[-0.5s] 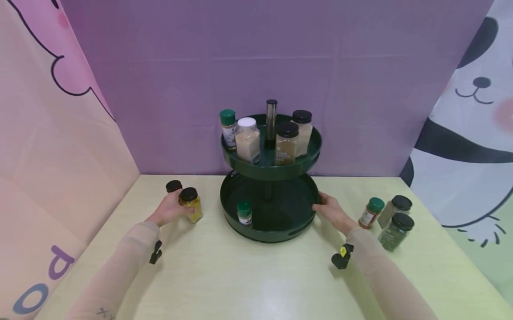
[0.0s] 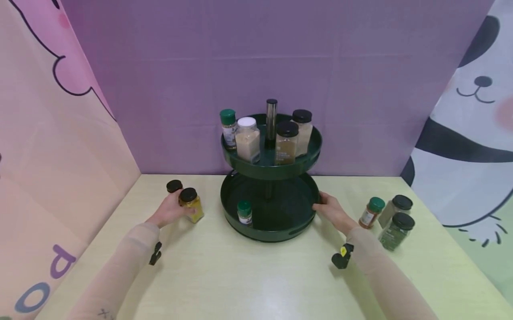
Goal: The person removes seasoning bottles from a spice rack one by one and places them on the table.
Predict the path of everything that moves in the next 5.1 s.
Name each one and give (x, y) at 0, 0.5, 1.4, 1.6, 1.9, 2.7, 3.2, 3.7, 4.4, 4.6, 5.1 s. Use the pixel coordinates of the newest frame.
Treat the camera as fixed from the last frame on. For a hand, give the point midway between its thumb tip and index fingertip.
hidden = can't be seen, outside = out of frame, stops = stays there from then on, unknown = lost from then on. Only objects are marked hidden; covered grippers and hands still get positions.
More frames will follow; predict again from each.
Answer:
left hand: (195, 203) (194, 202) (195, 197) (195, 193) (193, 188) (202, 176) (221, 187) (233, 196) (244, 206) (245, 207) (248, 211)

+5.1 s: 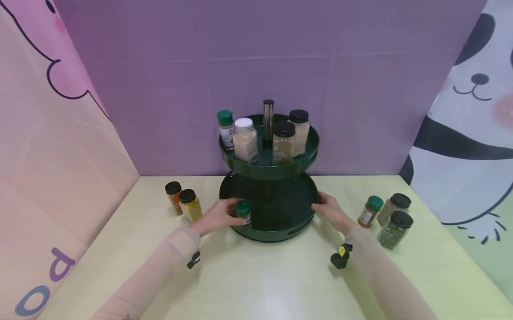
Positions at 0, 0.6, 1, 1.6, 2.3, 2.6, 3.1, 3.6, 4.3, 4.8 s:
small green-capped bottle with white label: (244, 212) (244, 213) (243, 212) (243, 212) (238, 208) (236, 204) (230, 201) (218, 203) (202, 213) (194, 217)
left hand: (247, 211) (248, 214) (248, 214) (248, 214) (242, 205) (240, 202) (234, 198) (222, 200) (206, 209) (198, 212)

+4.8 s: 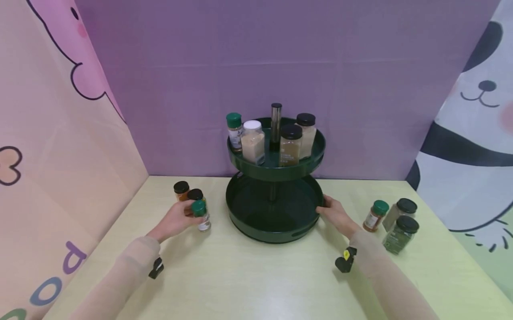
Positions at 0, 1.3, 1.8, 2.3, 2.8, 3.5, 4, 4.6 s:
small green-capped bottle with white label: (201, 216) (184, 220) (183, 222) stops
left hand: (205, 212) (188, 215) (186, 216) (186, 217) (186, 216) (187, 217) (182, 206) (213, 172)

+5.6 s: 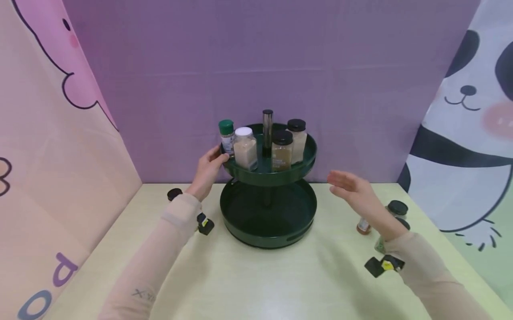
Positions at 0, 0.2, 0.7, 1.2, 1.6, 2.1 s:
right hand: (330, 178) (331, 163) (325, 136) (303, 137) (295, 140) (296, 139)

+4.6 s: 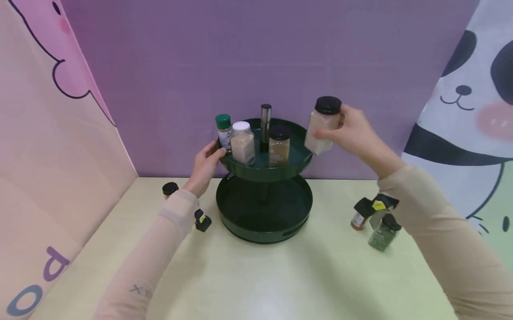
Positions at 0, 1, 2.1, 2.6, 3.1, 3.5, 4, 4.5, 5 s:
black-lidded jar of beige powder: hidden (328, 162) (341, 185) (341, 192) (340, 197) (338, 200) stops

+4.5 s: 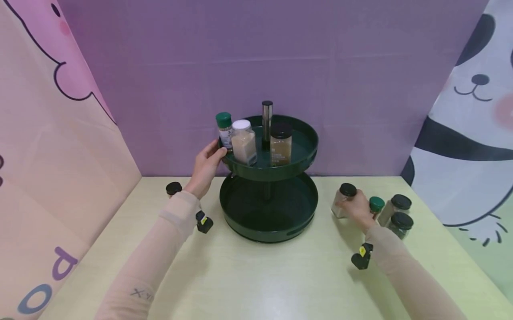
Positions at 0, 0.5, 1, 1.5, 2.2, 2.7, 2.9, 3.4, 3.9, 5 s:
right hand: (345, 198) (345, 198) (345, 199) (346, 194) (350, 172) (349, 146) (343, 137) (318, 125) (298, 132) (283, 139)

